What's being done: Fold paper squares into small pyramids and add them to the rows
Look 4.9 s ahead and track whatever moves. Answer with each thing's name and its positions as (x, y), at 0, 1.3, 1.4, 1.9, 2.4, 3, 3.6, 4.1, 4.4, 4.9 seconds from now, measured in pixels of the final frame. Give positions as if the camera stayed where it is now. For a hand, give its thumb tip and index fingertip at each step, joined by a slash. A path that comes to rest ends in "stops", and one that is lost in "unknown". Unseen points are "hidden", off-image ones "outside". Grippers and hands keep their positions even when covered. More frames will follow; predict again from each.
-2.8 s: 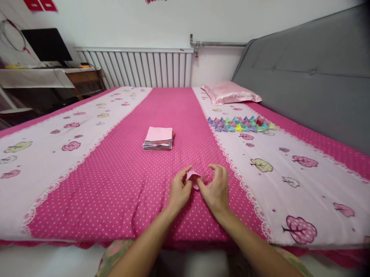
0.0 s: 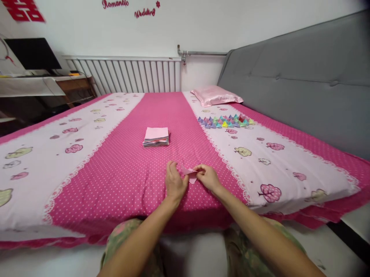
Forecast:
left hand: (185, 173)/(179, 164) (199, 199)/(197, 177) (200, 200)/(197, 178) (198, 197)/(195, 176) (191, 180)/(192, 179) (190, 175)/(189, 175) (188, 184)/(191, 180) (189, 177)/(188, 181) (188, 176)/(184, 180) (184, 179)/(184, 181)
right hand: (196, 175)/(193, 172) (197, 186)/(194, 177) (199, 184)/(193, 176) (195, 179)/(190, 169) (197, 179)/(190, 168) (195, 173)/(191, 171) (198, 181)/(195, 178) (197, 177)/(197, 179) stops

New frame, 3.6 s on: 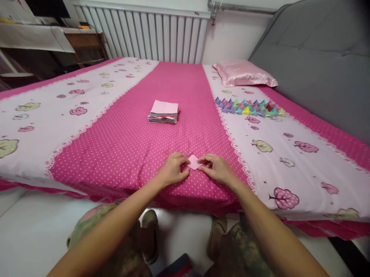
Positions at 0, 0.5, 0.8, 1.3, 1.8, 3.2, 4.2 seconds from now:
left hand: (188, 168)/(191, 165) (190, 161)/(188, 165) (189, 159)/(184, 163) (184, 162)/(183, 164) (185, 161)/(183, 163) (183, 161)/(191, 159) (190, 158)/(190, 159)
right hand: (200, 167)/(197, 163) (199, 162)/(199, 164) (197, 161)/(199, 165) (198, 160)/(199, 165) (196, 160)/(199, 165) (205, 163)/(195, 159) (197, 158)/(196, 160)

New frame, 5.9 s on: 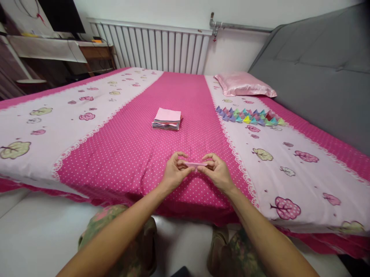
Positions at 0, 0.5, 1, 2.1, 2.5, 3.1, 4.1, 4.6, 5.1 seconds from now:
small folded pink paper: (195, 165) (195, 165) (195, 166) (199, 169) (198, 166) (203, 146) (206, 114) (208, 114) (208, 116)
left hand: (197, 168)/(190, 160) (197, 168)/(195, 164) (198, 169)/(196, 165) (197, 170)/(197, 169) (196, 168)/(196, 167) (205, 147)/(203, 148) (208, 114)/(207, 114) stops
right hand: (198, 167)/(202, 161) (203, 163)/(199, 161) (203, 164)/(200, 164) (206, 168)/(203, 166) (204, 169)/(201, 161) (205, 146)/(203, 147) (210, 114)/(210, 115) stops

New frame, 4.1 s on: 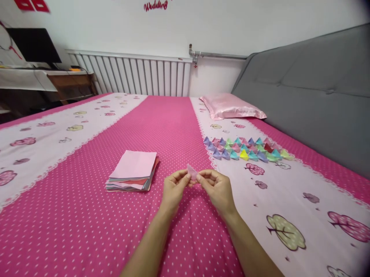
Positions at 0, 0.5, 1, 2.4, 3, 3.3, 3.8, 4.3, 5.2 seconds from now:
small folded pink paper: (193, 174) (195, 177) (196, 181) (195, 182) (195, 183) (195, 180) (201, 177) (193, 178) (195, 180)
left hand: (194, 175)/(194, 171) (191, 176)/(193, 170) (195, 177)/(196, 172) (193, 178)/(196, 173) (194, 179)/(196, 173) (193, 177)/(194, 172) (203, 181)/(203, 171) (196, 176)/(201, 171) (201, 183)/(198, 184)
right hand: (198, 176)/(198, 175) (199, 178)/(197, 177) (199, 180)/(195, 176) (197, 180)/(195, 179) (198, 178)/(195, 180) (195, 181)/(191, 175) (201, 179)/(198, 176) (200, 178)/(190, 173) (195, 179)/(194, 181)

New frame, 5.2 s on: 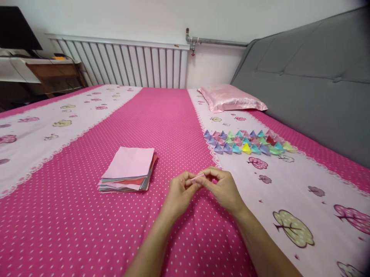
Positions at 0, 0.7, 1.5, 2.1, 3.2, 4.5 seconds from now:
left hand: (205, 182)/(200, 183) (202, 181)/(203, 188) (206, 182)/(204, 183) (199, 177)/(197, 175) (207, 182)/(202, 191) (193, 182)/(195, 181)
right hand: (198, 178)/(196, 180) (200, 178)/(198, 181) (204, 173)/(203, 178) (202, 173)/(202, 177) (205, 168)/(203, 170) (197, 182)/(194, 181)

